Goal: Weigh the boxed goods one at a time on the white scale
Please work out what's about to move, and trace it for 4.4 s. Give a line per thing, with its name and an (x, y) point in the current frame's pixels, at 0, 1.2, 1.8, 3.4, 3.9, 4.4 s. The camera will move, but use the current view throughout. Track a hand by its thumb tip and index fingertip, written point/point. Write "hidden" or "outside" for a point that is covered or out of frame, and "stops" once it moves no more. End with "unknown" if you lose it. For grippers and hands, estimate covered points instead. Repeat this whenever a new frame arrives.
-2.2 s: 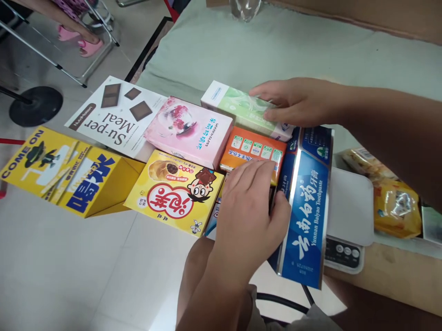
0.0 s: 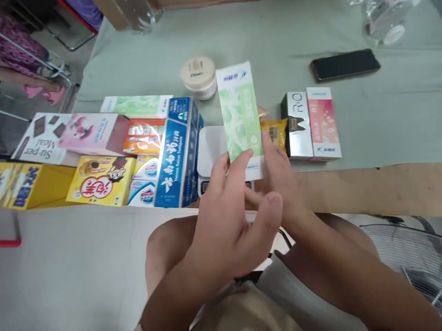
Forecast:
green and white toothpaste box: (240, 120) (226, 142) (101, 177) (101, 168) stops
pink toothpaste box: (323, 123) (323, 123) (323, 123) (321, 118) (338, 127) (315, 90)
right hand: (235, 176)/(255, 125) (232, 174)/(231, 147) (120, 196)/(95, 186) (323, 144)/(322, 132) (338, 157)/(340, 140) (272, 175)/(285, 133)

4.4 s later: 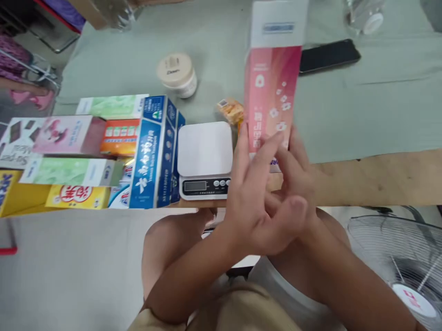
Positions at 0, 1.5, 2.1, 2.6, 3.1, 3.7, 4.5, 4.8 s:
pink toothpaste box: (274, 85) hidden (34, 219) (60, 209) (61, 201) stops
silver and black R&O box: (277, 122) (277, 122) (277, 122) (277, 122) (277, 122) (279, 123) (216, 141) (191, 149)
left hand: (317, 204)/(298, 129) outside outside (4, 232)/outside unknown

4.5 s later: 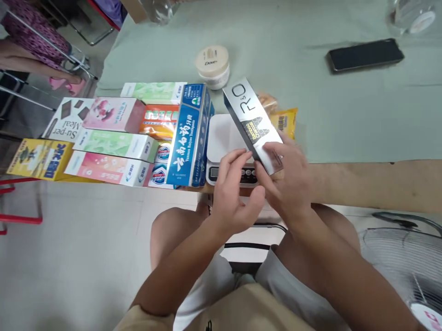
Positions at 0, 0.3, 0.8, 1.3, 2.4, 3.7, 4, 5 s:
silver and black R&O box: (253, 126) (225, 131) (228, 133) (254, 118) (88, 148) (89, 142) stops
yellow soap packet: (284, 123) (284, 123) (284, 123) hidden hidden (314, 116) (241, 135) (240, 137)
left hand: (263, 186)/(256, 155) (249, 190)/(236, 149) (240, 202)/(220, 156) outside/(44, 230) (72, 174)/(54, 161) (258, 172)/(260, 153) (245, 177)/(236, 152) (258, 185)/(247, 148)
right hand: (258, 161)/(262, 147) (233, 161)/(237, 153) (235, 167)/(238, 151) (254, 154)/(263, 132) (107, 157)/(64, 116) (312, 127)/(319, 111) (247, 142)/(242, 136) (253, 143)/(254, 137)

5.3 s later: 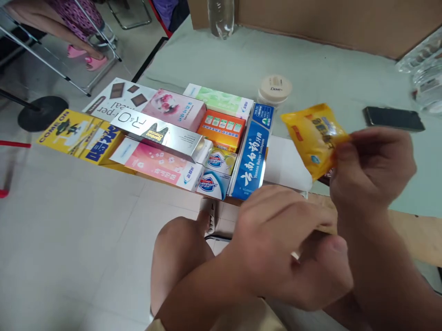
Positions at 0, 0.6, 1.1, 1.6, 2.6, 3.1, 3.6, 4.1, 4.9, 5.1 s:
yellow soap packet: (316, 138) (222, 122) stops
brown cocoa snack packet: (336, 164) (336, 164) (336, 164) (354, 161) (297, 160) (251, 157) (229, 155) stops
clear-wrapped pastry snack: (312, 135) (312, 135) (312, 135) (312, 135) (312, 135) (312, 135) (312, 135) (309, 133) (304, 156) (303, 156)
left hand: (331, 231)/(339, 236) (212, 167)/(215, 184) (315, 206)/(317, 215) (349, 214)/(355, 222) (332, 204)/(320, 173) unknown
right hand: (334, 143)/(338, 141) (237, 108)/(230, 106) (336, 159)/(341, 148) (338, 172)/(352, 154) (297, 173)/(300, 160) (258, 170)/(252, 148) (324, 157)/(324, 148) (308, 152)/(307, 135) (314, 170)/(313, 156) (315, 171)/(317, 159)

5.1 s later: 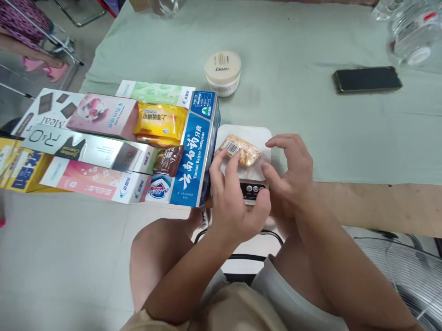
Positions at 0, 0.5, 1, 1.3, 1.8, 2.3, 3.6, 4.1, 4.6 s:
yellow soap packet: (161, 121) (161, 121) (161, 121) (161, 121) (161, 121) (159, 123) (262, 123) (251, 149) (257, 154)
clear-wrapped pastry snack: (241, 151) (244, 150) (145, 198) (150, 196) (158, 189) stops
left hand: (267, 190)/(241, 154) (269, 194)/(251, 158) unknown
right hand: (264, 163)/(264, 149) (249, 164)/(250, 148) (170, 209)/(143, 215) (153, 201)/(143, 200) (140, 201)/(129, 177) (166, 143)/(153, 116) (258, 144)/(267, 115) (273, 158)/(272, 146) (262, 160)/(271, 157)

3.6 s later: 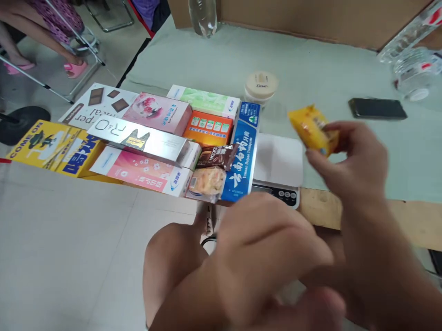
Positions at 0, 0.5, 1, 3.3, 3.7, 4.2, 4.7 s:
yellow soap packet: (313, 131) (289, 154) (295, 159) (321, 167) stops
clear-wrapped pastry snack: (207, 181) (207, 181) (207, 181) (301, 138) (291, 155) (327, 160) (327, 204)
left hand: (373, 279)/(350, 286) (310, 200)/(306, 177) (309, 185)/(300, 163) (314, 241)/(291, 267) (323, 214)/(322, 217) (336, 223)/(337, 230) (336, 229)/(313, 227)
right hand: (305, 148)/(316, 124) (311, 163)/(308, 153) (301, 164)/(303, 163) (303, 144)/(317, 134) (297, 161)/(303, 155) (329, 177)/(331, 156) (338, 211)/(334, 201)

